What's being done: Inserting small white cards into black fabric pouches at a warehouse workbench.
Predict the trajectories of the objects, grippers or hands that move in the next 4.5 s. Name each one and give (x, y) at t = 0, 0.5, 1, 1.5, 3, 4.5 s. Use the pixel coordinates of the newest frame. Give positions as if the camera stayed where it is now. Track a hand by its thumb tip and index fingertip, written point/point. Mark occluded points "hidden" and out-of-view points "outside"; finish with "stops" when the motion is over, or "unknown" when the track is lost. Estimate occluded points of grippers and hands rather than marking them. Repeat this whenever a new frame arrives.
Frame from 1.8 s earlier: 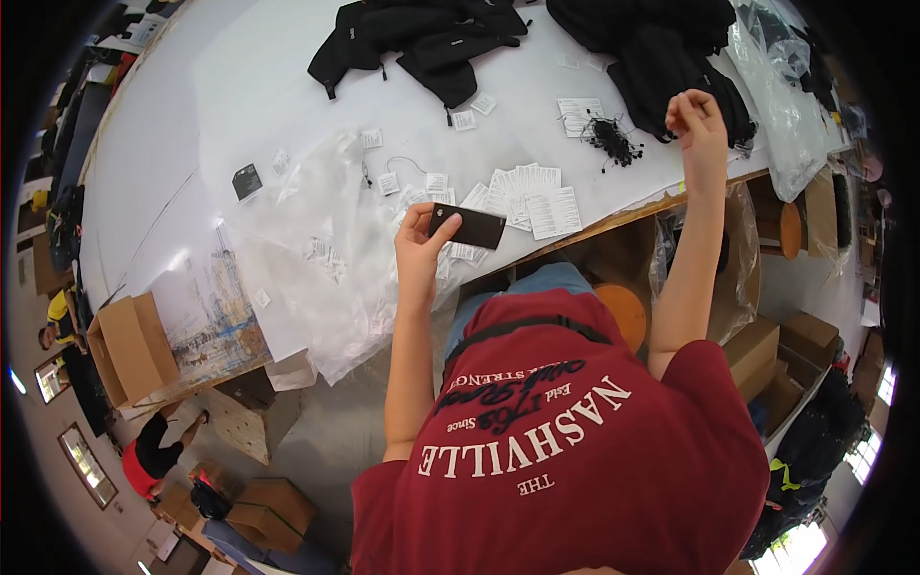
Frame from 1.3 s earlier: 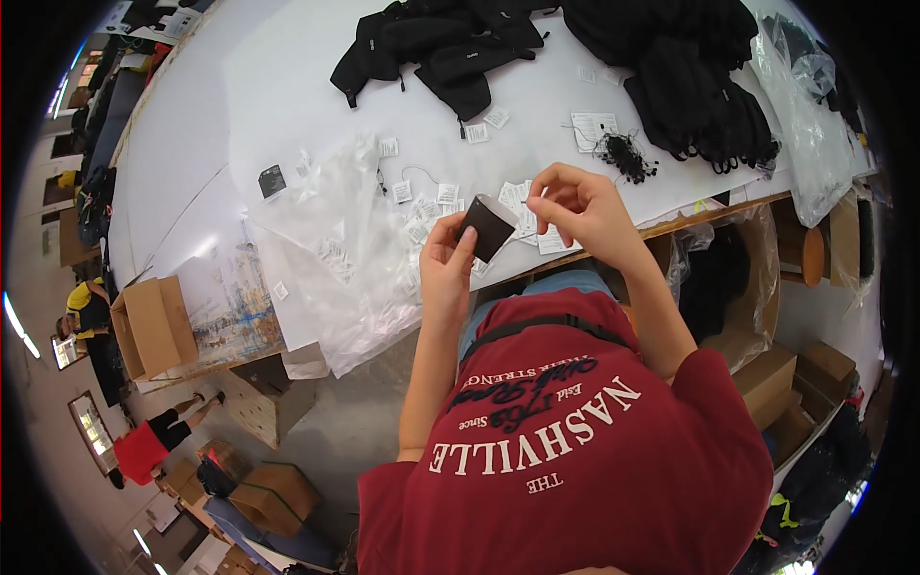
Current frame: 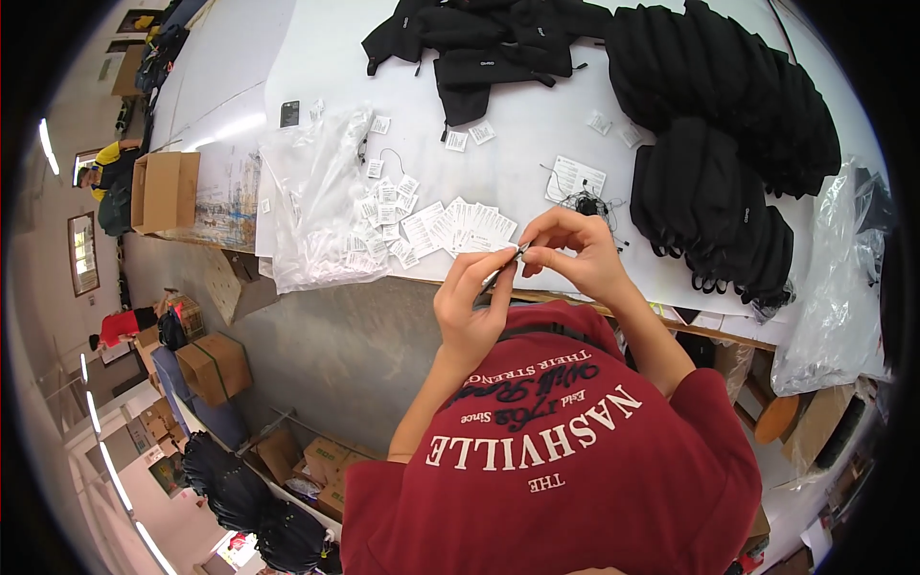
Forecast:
black fabric zip pouch: (487, 68) (487, 68) (487, 68) (521, 100) (514, 203) (527, 243)
black fabric zip pouch: (463, 102) (463, 102) (463, 102) (473, 125) (483, 173) (483, 173)
black and white hang tag card: (497, 273) (486, 280) (509, 214) (550, 234) hidden (518, 306)
black tag string fastener: (523, 250) (494, 252) (528, 195) (573, 220) (498, 254) (524, 276)
left hand: (509, 265)/(509, 248) (484, 248)/(486, 241) (485, 122)/(474, 120) (497, 77)/(497, 71) (495, 253)/(497, 249) (519, 284)/(517, 281)
right hand: (527, 256)/(525, 245) (497, 256)/(497, 251) (524, 204)/(524, 211) (566, 229)/(565, 236) (502, 269)/(504, 262) (532, 278)/(535, 269)

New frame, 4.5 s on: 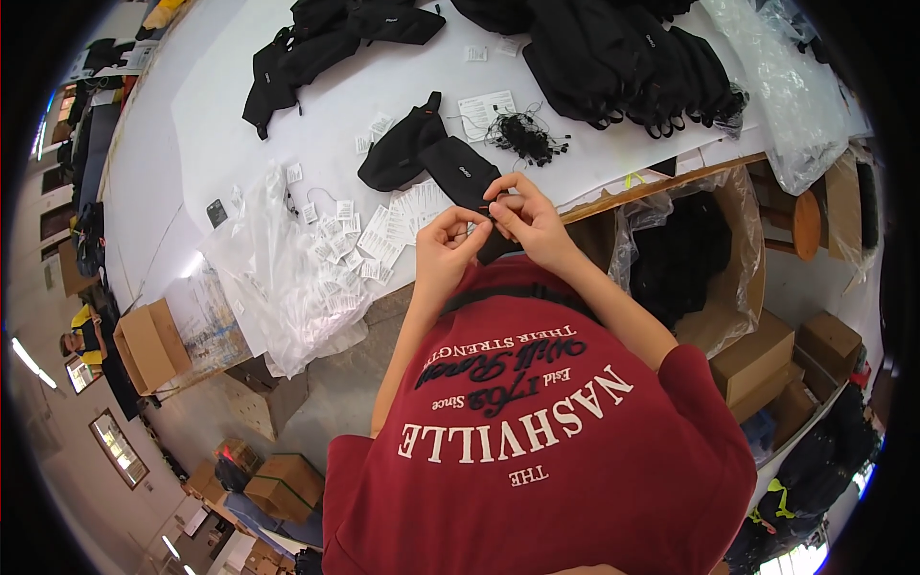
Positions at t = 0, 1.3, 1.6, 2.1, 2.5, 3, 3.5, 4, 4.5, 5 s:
black fabric zip pouch: (463, 174) (467, 175) (477, 171) (454, 214) (402, 249) (397, 263) (399, 271) (396, 285) (388, 284) (397, 285)
left hand: (486, 224)/(483, 224) (526, 259)/(521, 255) (497, 234)/(494, 216) (442, 226)/(440, 209) (437, 278)/(433, 257) (435, 290)/(434, 274) (438, 297)/(438, 288) (437, 301)/(432, 292) (454, 305)/(444, 282) (416, 311)/(417, 298)
right hand: (492, 207)/(490, 199) (456, 188)/(468, 168) (484, 173)/(491, 170) (463, 205)/(467, 199) (435, 241)/(437, 231) (434, 257)/(439, 246) (428, 261)/(431, 252) (434, 270)/(436, 262) (405, 253)/(408, 242) (495, 247)/(471, 220)

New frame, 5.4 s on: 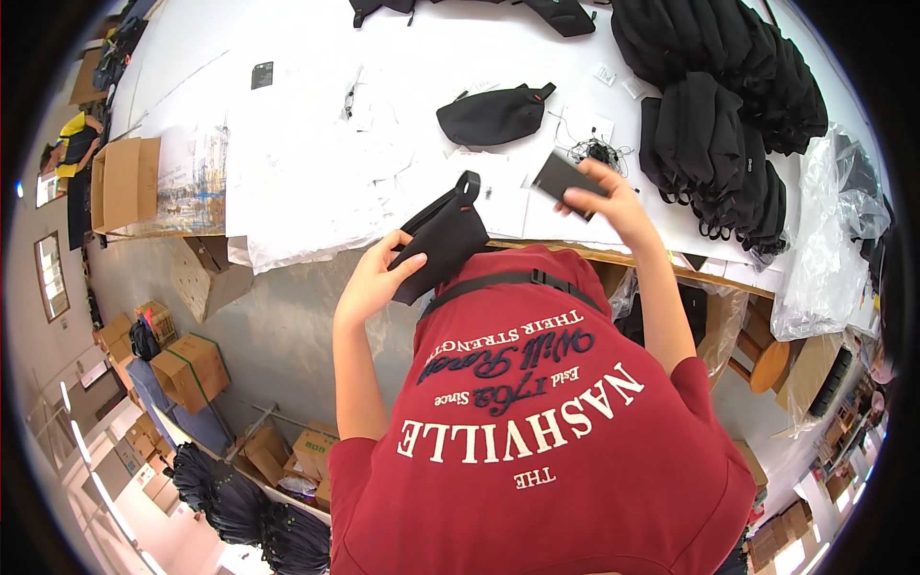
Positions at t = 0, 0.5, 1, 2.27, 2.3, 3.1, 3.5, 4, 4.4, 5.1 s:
black fabric zip pouch: (440, 241) (479, 253) (471, 251) (486, 223) (488, 222) (436, 181) (436, 173) (467, 181) (477, 175) (454, 149)
black and white hang tag card: (571, 184) (552, 137) (563, 122) hidden hidden hidden hidden hidden hidden hidden
left hand: (423, 255)/(416, 250) (465, 275)/(452, 265) (459, 271)/(449, 263) (410, 194)/(397, 184) (408, 202)/(394, 192) (396, 201)/(407, 162) (437, 175)/(429, 150) (472, 172)/(475, 151) (473, 160)/(491, 147) (448, 138)/(470, 134)
right hand: (568, 194)/(563, 184) (560, 125)/(529, 128) (568, 99)/(562, 99) (513, 232)/(531, 217) (513, 234)/(531, 220) (468, 213)/(493, 197) (502, 160)/(504, 195) (499, 117)/(502, 109) (519, 145)/(522, 137) (490, 218)/(497, 214)

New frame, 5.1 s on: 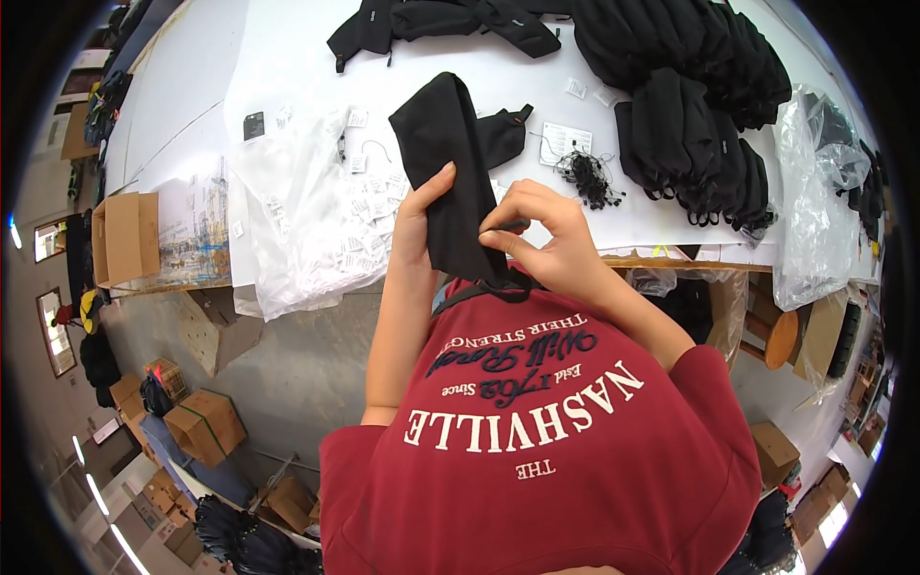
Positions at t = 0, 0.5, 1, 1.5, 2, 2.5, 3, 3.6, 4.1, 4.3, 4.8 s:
black fabric zip pouch: (450, 178) (472, 157) (476, 154) (490, 160) (485, 151) (446, 165) (410, 179) (417, 184) (463, 199) (418, 179) (457, 182)
left hand: (443, 168)/(462, 163) (466, 207)/(493, 186) (451, 198)/(477, 183) (474, 199)/(497, 188) (466, 180)/(494, 176) (486, 208)/(501, 181) (432, 200)/(453, 191) (436, 214)/(436, 177) (464, 235)/(480, 218) (424, 200)/(453, 192) (446, 203)/(467, 204)
right hand: (491, 237)/(497, 232) (484, 222)/(488, 212) (497, 192)/(505, 186) (521, 172)/(526, 170) (507, 195)/(509, 188) (525, 203)/(523, 199) (459, 214)/(456, 203) (466, 232)/(470, 222) (477, 91)/(491, 91) (458, 218)/(464, 213) (572, 162)/(558, 130)

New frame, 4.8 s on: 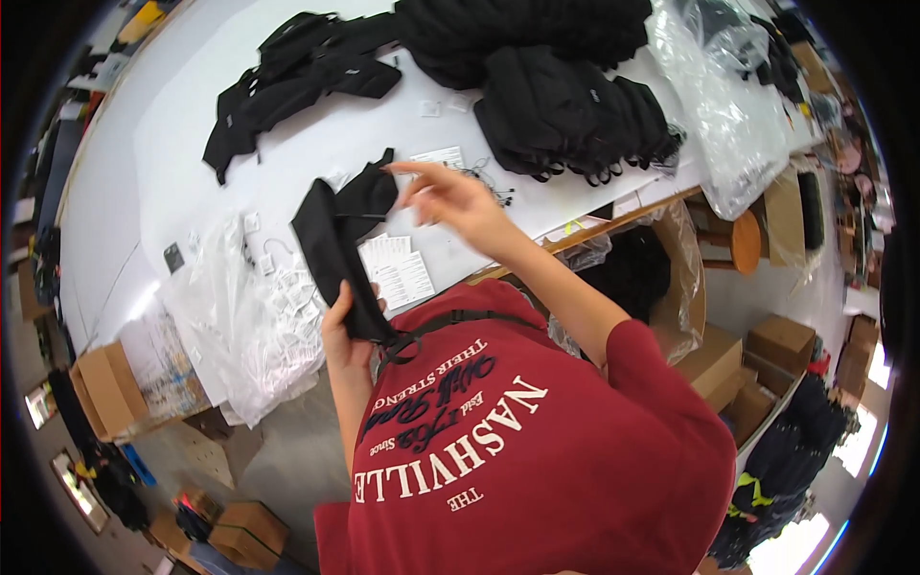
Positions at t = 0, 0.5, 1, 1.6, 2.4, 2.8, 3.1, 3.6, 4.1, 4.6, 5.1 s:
black fabric zip pouch: (339, 259) (355, 248) (350, 253) (353, 253) (350, 253) (342, 239) (336, 252) (341, 258) (345, 268) (346, 271) (362, 271)
left hand: (336, 283)/(357, 273) (355, 265)/(368, 268) (348, 268)/(367, 269) (349, 268)/(368, 265) (344, 268)/(365, 265) (330, 265)/(358, 252) (340, 274)/(362, 249) (357, 290)/(317, 268) (360, 312)/(369, 291) (354, 301)/(337, 282) (382, 307)/(370, 306)
right hand: (416, 204)/(394, 178) (581, 215)/(614, 197) (592, 203)/(618, 202) (580, 223)/(618, 225) (578, 213)/(617, 223) (515, 189)/(516, 173) (375, 289)/(370, 266) (375, 284)/(389, 273) (383, 270)/(399, 266) (377, 286)/(388, 282) (382, 312)/(395, 302)

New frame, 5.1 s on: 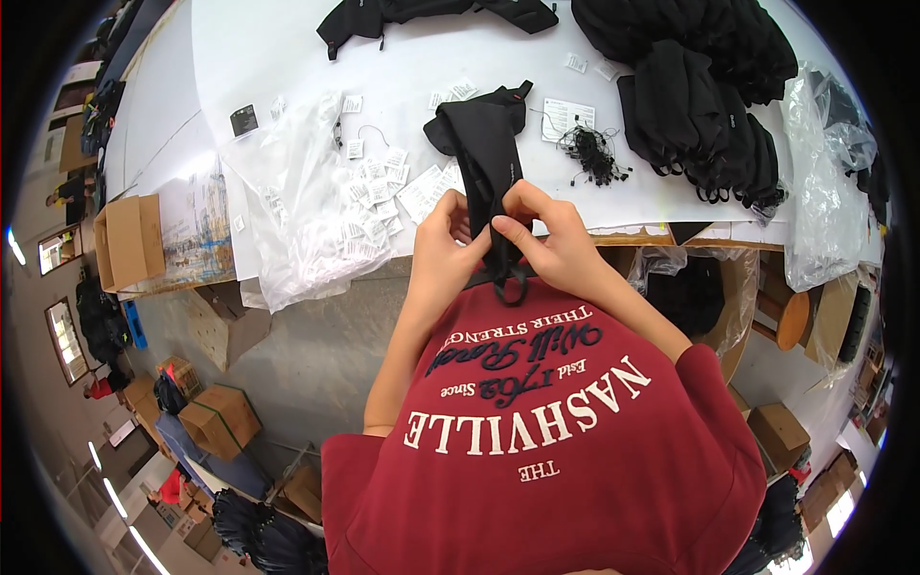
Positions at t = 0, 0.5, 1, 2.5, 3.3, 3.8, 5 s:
black fabric zip pouch: (486, 180) (468, 187) (478, 191) (460, 172) (439, 172) (427, 155) (715, 91)
left hand: (488, 224)/(475, 219) (458, 204)/(480, 186) (478, 208)/(484, 186) (429, 175)/(469, 170) (423, 171)/(450, 189) (403, 158)/(432, 151) (470, 170)/(452, 154)
right hand: (497, 227)/(512, 222) (511, 222)/(518, 220) (514, 169)/(514, 142) (506, 229)/(511, 218) (509, 291)/(510, 281) (518, 253)/(524, 240) (737, 138)/(754, 131)

